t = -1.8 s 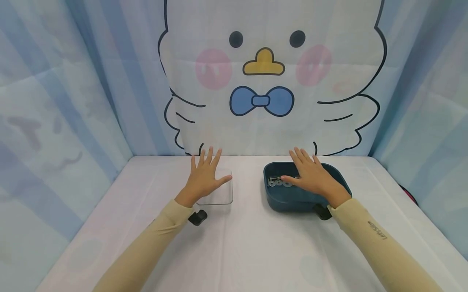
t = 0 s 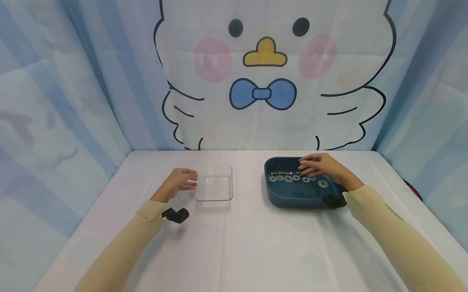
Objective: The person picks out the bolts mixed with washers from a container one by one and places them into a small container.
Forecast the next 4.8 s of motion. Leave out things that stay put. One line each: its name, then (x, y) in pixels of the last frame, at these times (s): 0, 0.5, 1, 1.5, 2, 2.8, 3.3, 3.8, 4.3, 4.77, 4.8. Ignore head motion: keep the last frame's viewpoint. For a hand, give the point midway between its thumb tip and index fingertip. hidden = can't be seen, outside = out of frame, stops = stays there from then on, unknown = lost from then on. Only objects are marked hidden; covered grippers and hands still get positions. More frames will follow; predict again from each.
small silver bolt: hidden hidden hidden hidden hidden hidden (270, 185) (270, 183) (274, 174) (281, 167) (281, 166)
right hand: (300, 162) (284, 173) (277, 176) (275, 186) (272, 188) (270, 183) (269, 181) (270, 178) (275, 171) (282, 165) (283, 164)

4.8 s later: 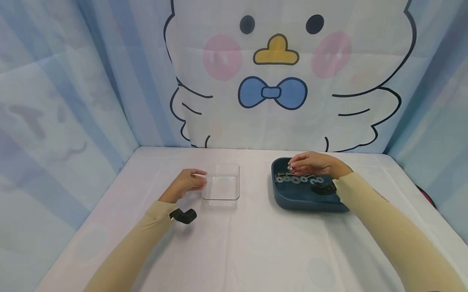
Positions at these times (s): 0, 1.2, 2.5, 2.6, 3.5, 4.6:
small silver bolt: (290, 167) (275, 163) (236, 175) (235, 175) (231, 176) (230, 200)
right hand: (291, 165) (276, 160) (238, 172) (236, 172) (233, 173) (247, 164)

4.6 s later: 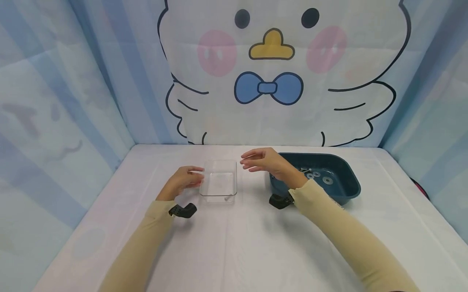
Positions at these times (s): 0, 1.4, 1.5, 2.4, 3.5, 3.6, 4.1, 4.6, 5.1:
right hand: (243, 160) (308, 151) (309, 152) (308, 164) (308, 172) (309, 173) (310, 174) (308, 174) (306, 172)

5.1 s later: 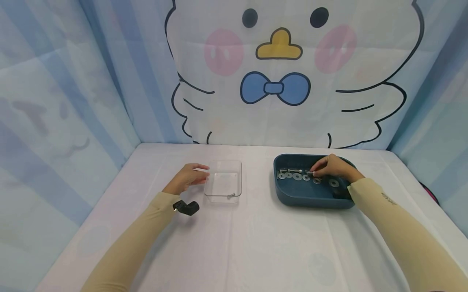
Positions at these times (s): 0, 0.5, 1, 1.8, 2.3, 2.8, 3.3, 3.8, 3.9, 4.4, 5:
thick silver bolt: (310, 172) (311, 166) (310, 161) (305, 151) (297, 146) (282, 147) (262, 150) (247, 157) (245, 158) (236, 168) (232, 176)
right hand: (312, 174) (313, 168) (311, 162) (305, 150) (298, 146) (283, 147) (266, 150) (250, 157) (248, 158) (239, 166) (234, 171)

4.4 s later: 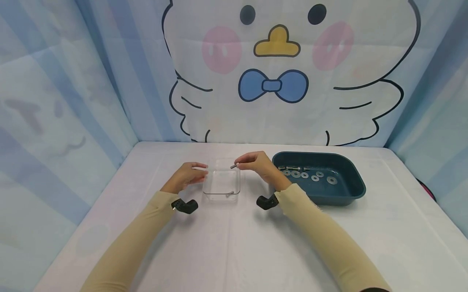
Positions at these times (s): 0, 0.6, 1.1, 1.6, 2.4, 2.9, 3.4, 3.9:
thick silver bolt: (234, 165) (230, 174) (227, 178) stops
right hand: (238, 164) (233, 169) (233, 164) (234, 163) (261, 151) (288, 146) (304, 150) (307, 158)

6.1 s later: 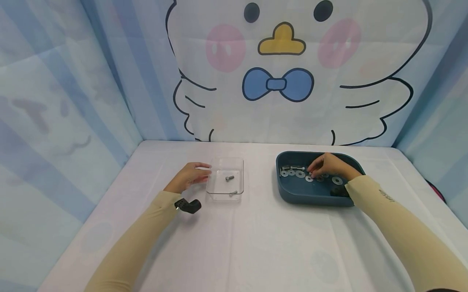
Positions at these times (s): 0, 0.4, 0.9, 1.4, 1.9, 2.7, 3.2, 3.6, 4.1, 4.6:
short silver bolt: (311, 173) (311, 174) (310, 174) (309, 173) (307, 169) (310, 156) (308, 147) (297, 146) (281, 148) (261, 156)
right hand: (311, 174) (311, 175) (311, 175) (311, 174) (308, 169) (311, 157) (309, 149) (298, 147) (283, 150) (263, 158)

